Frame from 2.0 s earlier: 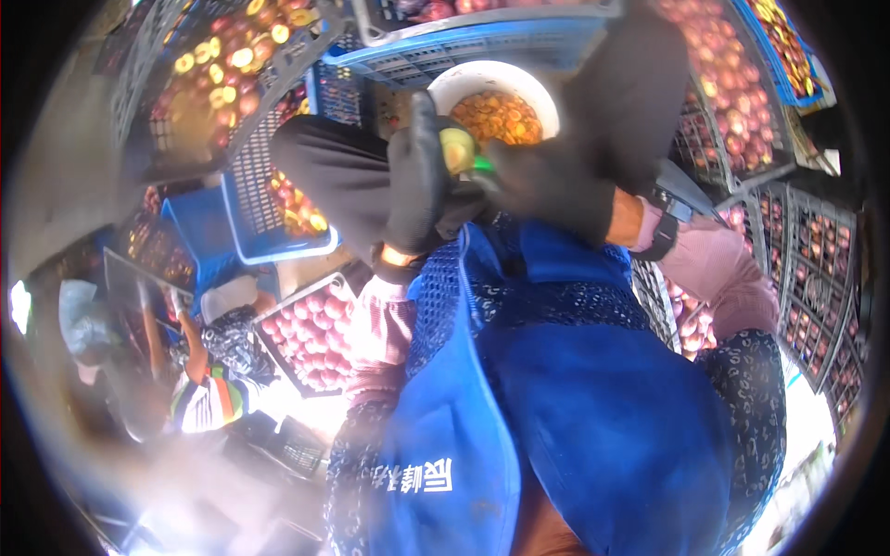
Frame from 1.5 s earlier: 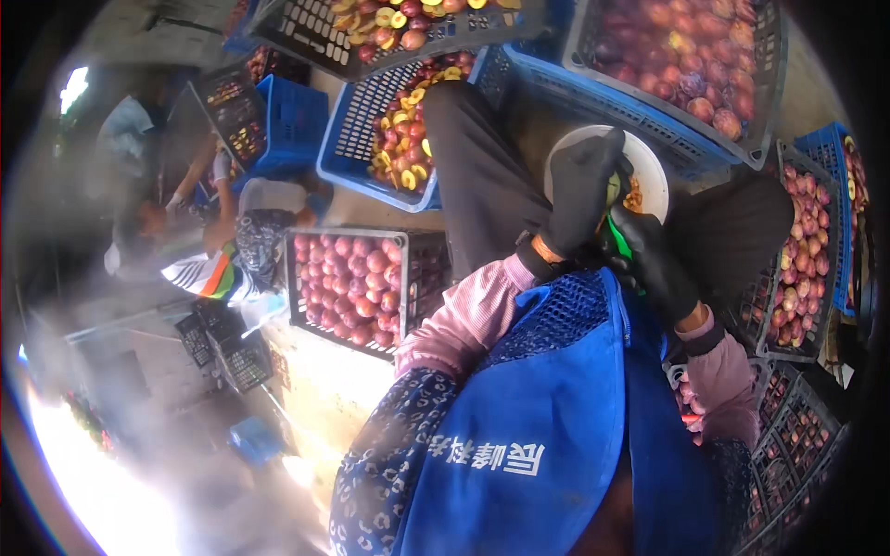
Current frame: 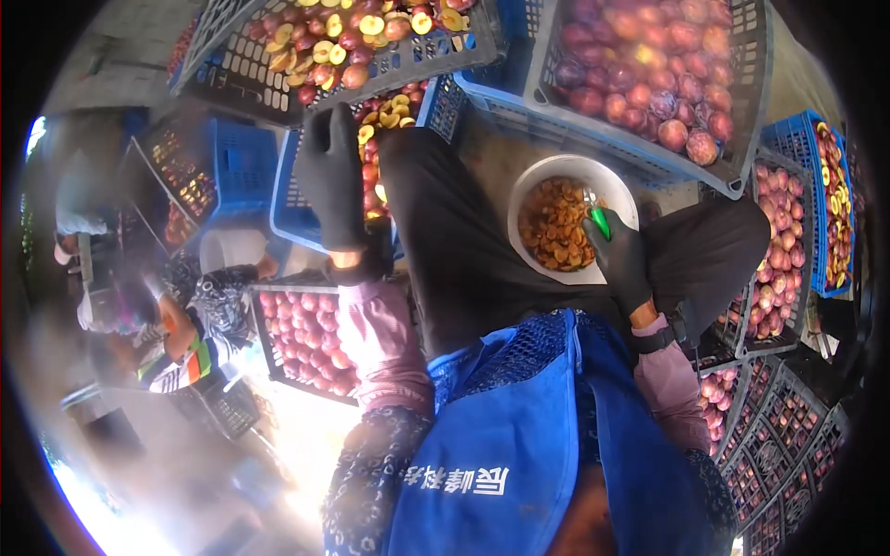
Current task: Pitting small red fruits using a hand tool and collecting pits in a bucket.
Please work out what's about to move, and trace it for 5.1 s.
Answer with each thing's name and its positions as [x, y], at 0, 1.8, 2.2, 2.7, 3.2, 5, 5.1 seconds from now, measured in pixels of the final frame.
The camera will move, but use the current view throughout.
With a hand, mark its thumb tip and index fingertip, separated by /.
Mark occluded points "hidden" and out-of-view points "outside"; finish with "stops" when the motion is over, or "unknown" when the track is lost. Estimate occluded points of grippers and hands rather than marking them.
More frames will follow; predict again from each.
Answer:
green-handled pitting tool: [598, 218] [566, 222] [565, 240] [572, 260] [584, 239] [581, 220] [566, 210]
red plum half: hidden [549, 211] [549, 218] [566, 208] [578, 196] hidden hidden
left hand: [362, 103]/[355, 98] [546, 189]/[561, 167] [550, 172]/[581, 187] [566, 167]/[591, 179] [577, 170]/[595, 166] [320, 73]/[318, 56] [350, 88]/[329, 64]
right hand: [592, 215]/[601, 212] [570, 241]/[592, 219] [565, 260]/[588, 243] [581, 237]/[566, 276] [588, 249]/[586, 241] [583, 221]/[585, 223] [567, 212]/[568, 214]

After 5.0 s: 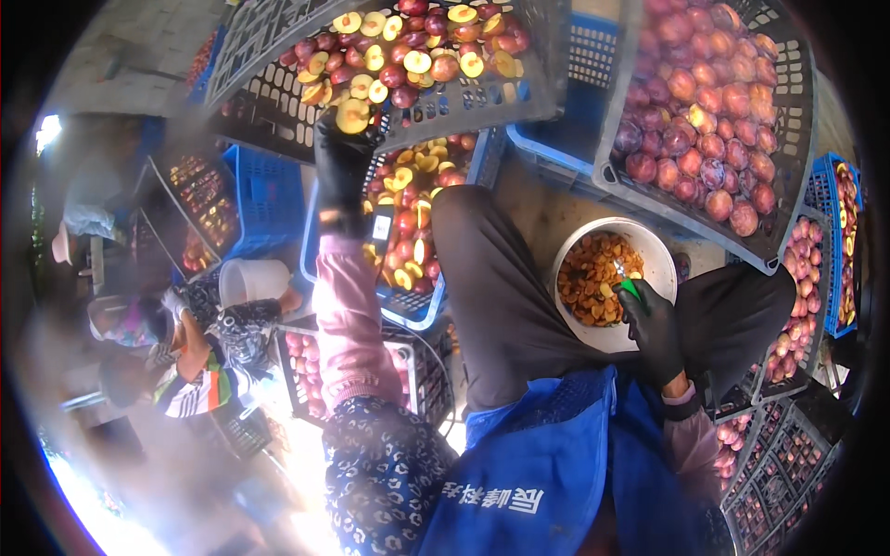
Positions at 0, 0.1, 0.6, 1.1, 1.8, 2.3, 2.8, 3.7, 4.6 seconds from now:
green-handled pitting tool: [627, 286] [618, 281] [611, 291] [614, 321] [643, 304] [642, 295] [627, 297] [642, 295] [623, 282]
red plum half: [353, 117] [361, 133] [567, 252] [623, 325] [632, 278] [637, 266] [616, 230] hidden hidden
left hand: [363, 112]/[361, 91] [401, 135]/[379, 106] [565, 252]/[571, 210] [644, 278]/[650, 289] [641, 237]/[654, 254] [636, 224]/[658, 244] [626, 227]/[629, 205] [398, 103]/[364, 117] [476, 198]/[466, 182]
right hand: [630, 289]/[630, 289] [620, 285]/[618, 283] [605, 308]/[634, 293] [615, 335]/[640, 314] [649, 321]/[633, 310] [644, 309]/[636, 297] [633, 308]/[637, 296] [636, 292]/[639, 289] [632, 290]/[619, 277]

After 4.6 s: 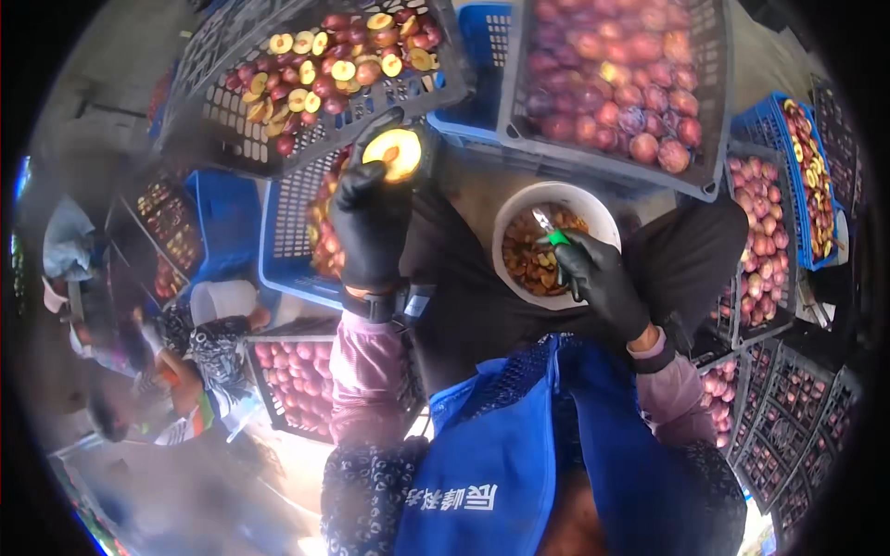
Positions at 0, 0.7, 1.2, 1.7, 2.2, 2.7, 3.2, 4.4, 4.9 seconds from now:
green-handled pitting tool: [558, 238] [554, 261] [556, 264] [569, 269] [570, 270] [563, 268] [577, 260] [572, 257] [569, 249]
red plum half: [392, 154] [528, 233] [544, 243] [567, 250] [570, 249] [563, 240] [516, 214] hidden hidden
left hand: [402, 179]/[389, 165] [484, 192]/[537, 197] [508, 191]/[564, 216] [538, 191]/[584, 225] [558, 198]/[584, 228] [540, 185]/[578, 215] [527, 215]/[522, 192] [333, 94]/[316, 97] [313, 111]/[311, 105]
right hand: [567, 243]/[554, 235] [553, 278]/[574, 266] [554, 281]/[569, 276] [568, 283]/[588, 271] [581, 282]/[571, 296] [576, 263]/[568, 294] [576, 265]/[579, 246] [570, 255]/[575, 252] [571, 251]/[573, 248]

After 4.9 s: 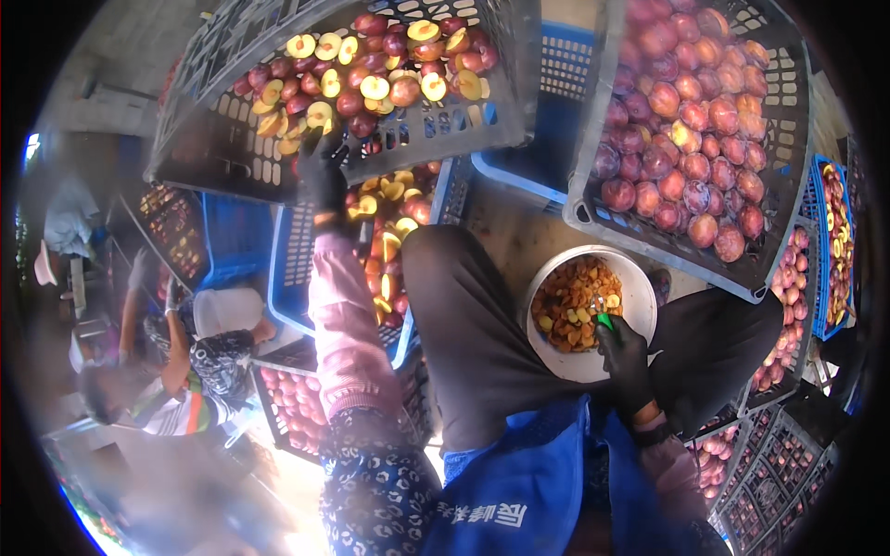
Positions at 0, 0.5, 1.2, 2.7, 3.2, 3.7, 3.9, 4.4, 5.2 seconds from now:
green-handled pitting tool: [604, 320] [595, 332] [608, 363] [610, 354] [615, 344] [607, 339] [606, 339] [603, 335] [632, 363]
red plum half: hidden [402, 219] [590, 340] [609, 304] [479, 280] hidden hidden hidden hidden
red plum half: hidden hidden hidden hidden hidden hidden [376, 90] [365, 94] [627, 326]
left hand: [341, 130]/[339, 122] [345, 181]/[413, 155] [604, 311]/[608, 280] [606, 251]/[633, 268] [470, 245]/[482, 225] [398, 109]/[372, 78] [390, 92]/[369, 62] [386, 96]/[374, 72] [631, 346]/[638, 297]
right hand: [606, 323]/[607, 317] [608, 337]/[592, 341] [604, 381]/[627, 364] [623, 367]/[608, 357] [613, 345]/[627, 346] [606, 340]/[618, 338] [605, 339]/[616, 338] [603, 334]/[609, 331] [633, 342]/[618, 343]

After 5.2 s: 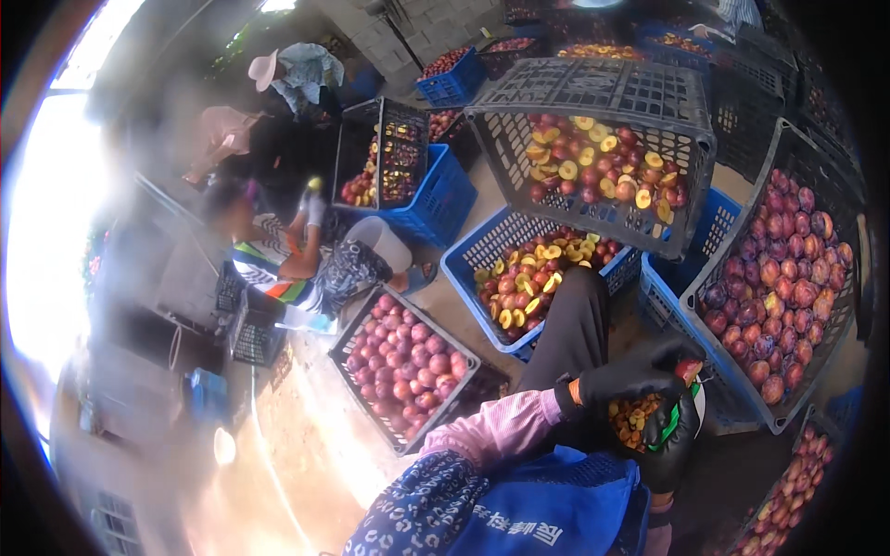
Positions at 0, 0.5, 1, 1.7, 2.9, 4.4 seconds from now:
green-handled pitting tool: [674, 414] [677, 378] [673, 392] [658, 402] [663, 408] [659, 428]
red plum half: [688, 370] [669, 335] [670, 362] [667, 380] [669, 384] [569, 255]
left hand: [685, 386]/[702, 354] [675, 357]/[694, 327] [675, 380]/[690, 344] [685, 368]/[692, 371] [690, 354]/[689, 374] [572, 258]/[587, 230]
right hand: [683, 397]/[674, 392] [681, 393]/[674, 379] [666, 404]/[683, 400] [651, 416]/[667, 418] [656, 420]/[674, 420] [659, 432]/[669, 431]

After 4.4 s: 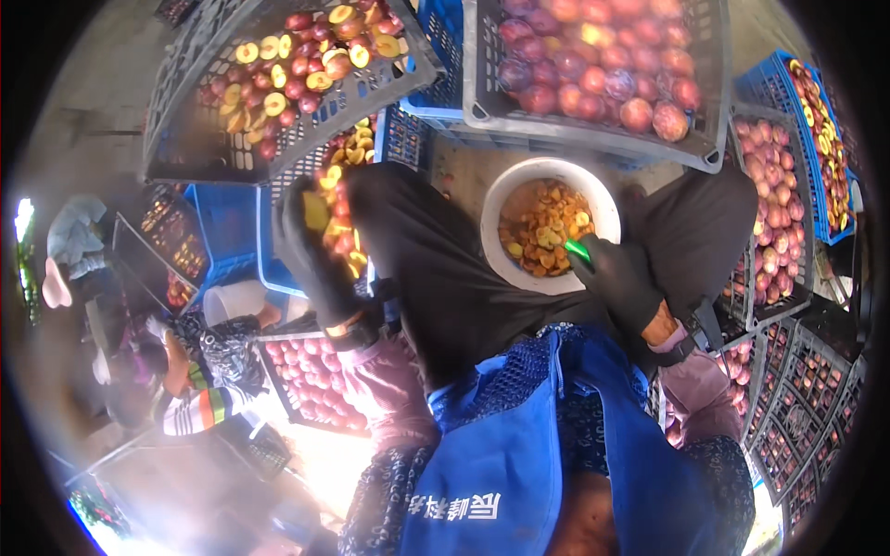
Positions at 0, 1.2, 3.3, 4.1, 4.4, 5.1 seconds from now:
green-handled pitting tool: [576, 249] [554, 231] [571, 237] [528, 230] [531, 243] [564, 246]
red plum half: hidden [330, 94] [521, 171] [503, 181] [509, 193] [343, 193]
left hand: [324, 208]/[306, 175] [332, 96]/[336, 74] [534, 168]/[513, 129] [502, 161]/[495, 138] [508, 166]/[510, 149] [376, 185]/[351, 162]
right hand: [579, 253]/[589, 242] [560, 237]/[559, 233] [573, 249]/[582, 230] [525, 243]/[540, 231] [532, 256]/[537, 238] [562, 247]/[581, 245]

